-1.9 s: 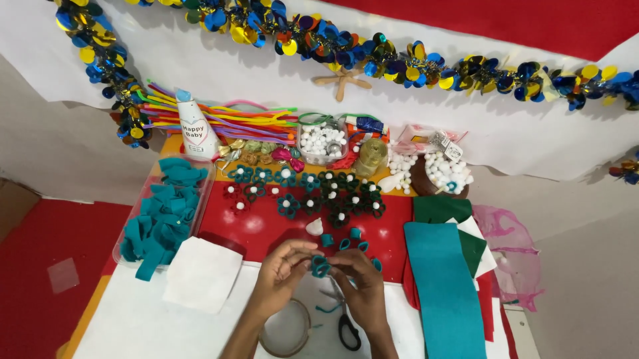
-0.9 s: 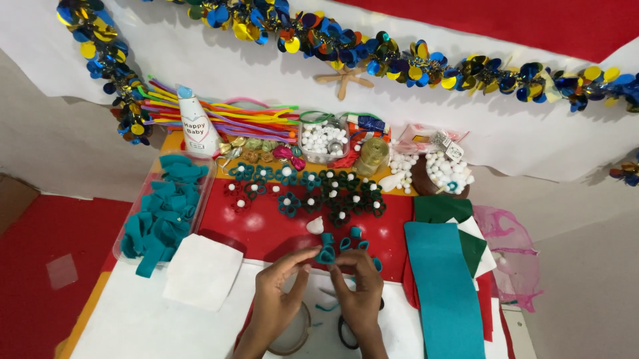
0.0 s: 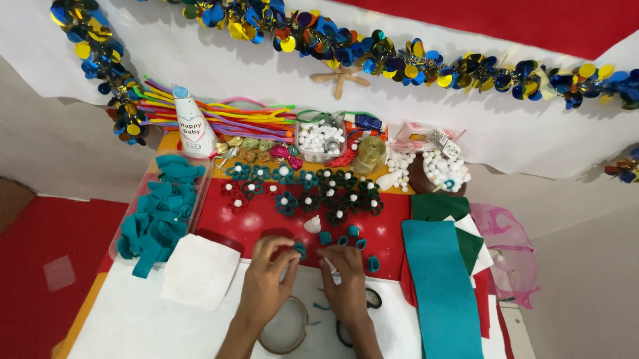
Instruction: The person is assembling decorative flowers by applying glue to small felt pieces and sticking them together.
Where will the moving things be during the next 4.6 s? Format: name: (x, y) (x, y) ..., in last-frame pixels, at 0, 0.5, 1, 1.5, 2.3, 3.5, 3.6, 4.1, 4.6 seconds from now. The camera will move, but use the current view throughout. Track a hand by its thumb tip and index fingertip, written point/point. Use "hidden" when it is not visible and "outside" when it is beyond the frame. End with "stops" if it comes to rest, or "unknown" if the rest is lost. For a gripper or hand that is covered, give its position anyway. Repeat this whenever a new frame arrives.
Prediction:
small white glue bottle: (313, 224) (313, 224) (337, 234) (341, 254) (334, 254) stops
right hand: (323, 261)/(318, 250) (324, 239)/(328, 217) (339, 238)/(340, 229) (349, 257)/(342, 248) (343, 257)/(337, 249) (345, 255)/(337, 245) (346, 254)/(340, 243) (345, 258)/(335, 247) (348, 259)/(338, 246)

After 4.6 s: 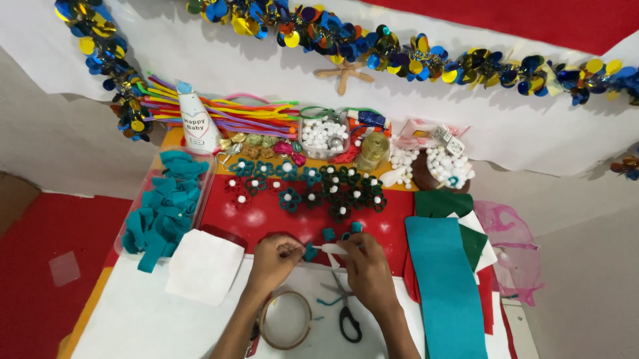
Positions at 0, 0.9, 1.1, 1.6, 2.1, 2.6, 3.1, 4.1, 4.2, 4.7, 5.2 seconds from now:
teal felt flower in progress: (310, 252) (309, 253) (309, 252) (308, 252) (309, 252) (312, 252) (310, 249) (304, 244) (304, 243) (304, 236) (318, 239)
small white glue bottle: (334, 248) (333, 249) (331, 250) (332, 249) (375, 228) (385, 231) stops
left hand: (302, 249)/(304, 249) (302, 249)/(303, 250) (302, 250)/(303, 251) (302, 250)/(303, 251) (301, 253)/(304, 246) (301, 258)/(307, 249) (306, 253)/(305, 250) (300, 253)/(301, 248) (300, 251)/(301, 248) (304, 246)/(302, 241) (317, 256)/(319, 247)
right hand: (350, 254)/(340, 241) (350, 252)/(339, 241) (349, 253)/(335, 244) (347, 247)/(338, 242) (375, 238)/(379, 228) (379, 236)/(390, 227) (364, 263)/(362, 257) (336, 242)/(337, 233) (341, 237)/(340, 239) (327, 230)/(333, 231) (341, 255)/(339, 242)

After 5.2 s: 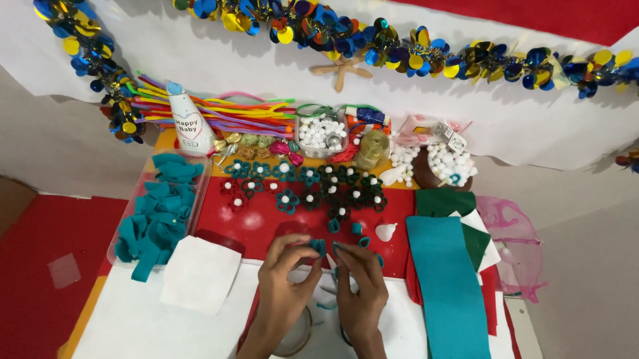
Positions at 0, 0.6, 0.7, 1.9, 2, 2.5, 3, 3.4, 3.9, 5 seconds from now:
teal felt flower in progress: (318, 246) (323, 249) (323, 249) (329, 255) (329, 255) (325, 252) (313, 245) (315, 249) (324, 257) (320, 254)
black-handled scissors: (340, 297) hidden hidden hidden hidden hidden (349, 302) (382, 315) (350, 278) (348, 272)
left hand: (317, 264)/(318, 255) (324, 263)/(326, 257) (324, 264)/(326, 258) (324, 268)/(328, 265) (326, 269)/(328, 264) (319, 264)/(322, 258) (302, 254)/(300, 249) (305, 257)/(303, 256) (321, 273)/(321, 263) (310, 266)/(308, 263)
right hand: (341, 262)/(339, 249) (332, 263)/(340, 252) (332, 265)/(340, 253) (339, 269)/(342, 257) (340, 269)/(344, 259) (345, 269)/(341, 258) (355, 329)/(373, 305) (360, 337)/(373, 301) (331, 271)/(336, 268) (350, 285)/(363, 282)

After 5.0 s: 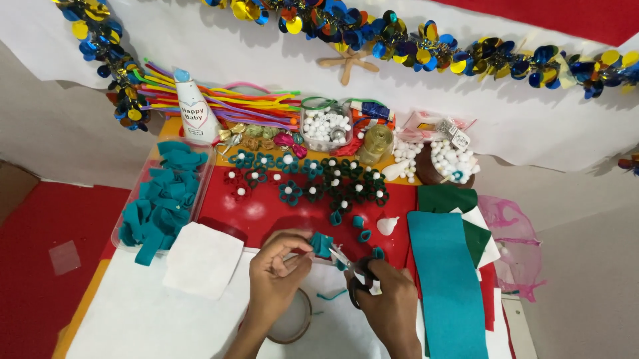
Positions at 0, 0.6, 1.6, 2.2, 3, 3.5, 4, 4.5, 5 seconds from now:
teal felt flower in progress: (321, 244) (324, 244) (299, 245) (309, 241) (306, 238) stops
black-handled scissors: (348, 264) (346, 260) (358, 295) (338, 297) stops
left hand: (311, 256)/(310, 253) (317, 259)/(314, 251) (283, 251)/(289, 244) (308, 253)/(309, 231) (295, 249)/(302, 219) (300, 245)/(303, 227) (299, 244)/(299, 231) (301, 245)/(311, 227) (300, 245)/(305, 227)
right hand: (350, 277)/(363, 274) (360, 278)/(364, 266) (355, 316)/(373, 287) (348, 264)/(346, 246) (315, 246)/(314, 232) (314, 244)/(314, 232) (314, 245)/(316, 235) (313, 245)/(314, 233) (319, 242)/(309, 233)

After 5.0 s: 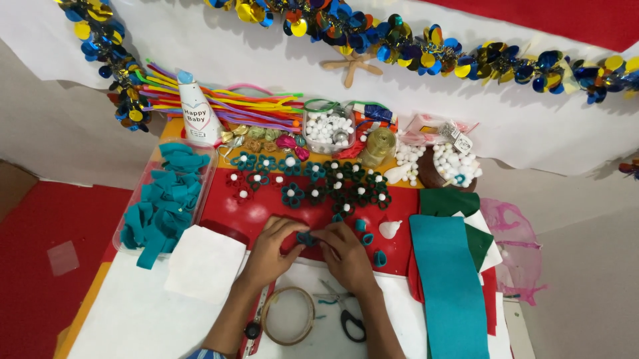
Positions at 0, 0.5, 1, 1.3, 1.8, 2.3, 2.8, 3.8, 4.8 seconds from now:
small white glue bottle: (389, 228) (389, 228) (389, 228) (379, 231) (380, 225) (346, 237) (336, 234) stops
left hand: (303, 245)/(309, 228) (304, 247)/(305, 223) (290, 240)/(301, 231) (297, 242)/(304, 235) (303, 241)/(305, 235) (312, 244)/(307, 241) (311, 244)/(308, 243) (308, 243)/(307, 239) (305, 241)/(306, 238)
right hand: (322, 243)/(312, 234) (345, 234)/(334, 225) (390, 255)/(402, 238) (385, 239)/(393, 226) (381, 230)/(379, 223) (362, 242)/(353, 232) (359, 238)/(346, 225) (356, 237)/(341, 230) (356, 236)/(339, 227)

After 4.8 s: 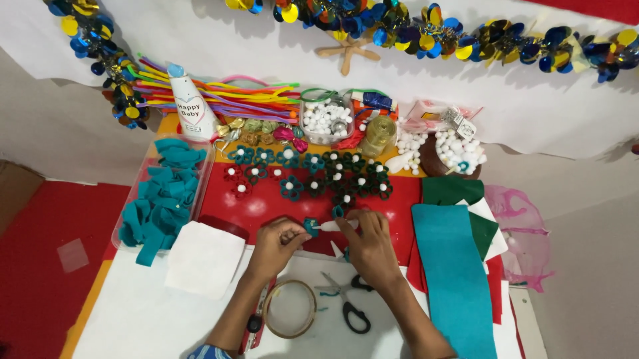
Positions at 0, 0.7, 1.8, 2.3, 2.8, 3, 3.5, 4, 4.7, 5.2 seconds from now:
small white glue bottle: (332, 226) (333, 227) (390, 221) stops
teal felt petal: (366, 263) (366, 263) (366, 263) (366, 263) (362, 252) (328, 245) (331, 234) (334, 258) (328, 315) (328, 315)
teal felt petal: (348, 254) (348, 254) (348, 254) (348, 254) (348, 254) (348, 254) (348, 254) (338, 249) (323, 242) (318, 238)
left hand: (305, 235)/(306, 232) (304, 235)/(305, 232) (307, 240)/(309, 231) (308, 237)/(311, 234) (310, 246)/(308, 245) (307, 245)/(307, 244) (309, 237)/(307, 237) (331, 268)/(338, 238) (306, 244)/(308, 239) (310, 244)/(308, 244)
right hand: (356, 228)/(338, 220) (354, 229)/(338, 221) (385, 229)/(397, 221) (377, 269)/(376, 261) (367, 256)/(368, 259) (337, 244)/(341, 251) (342, 235)/(337, 232) (342, 255)/(344, 257) (332, 241)/(335, 245) (324, 239)/(328, 248)

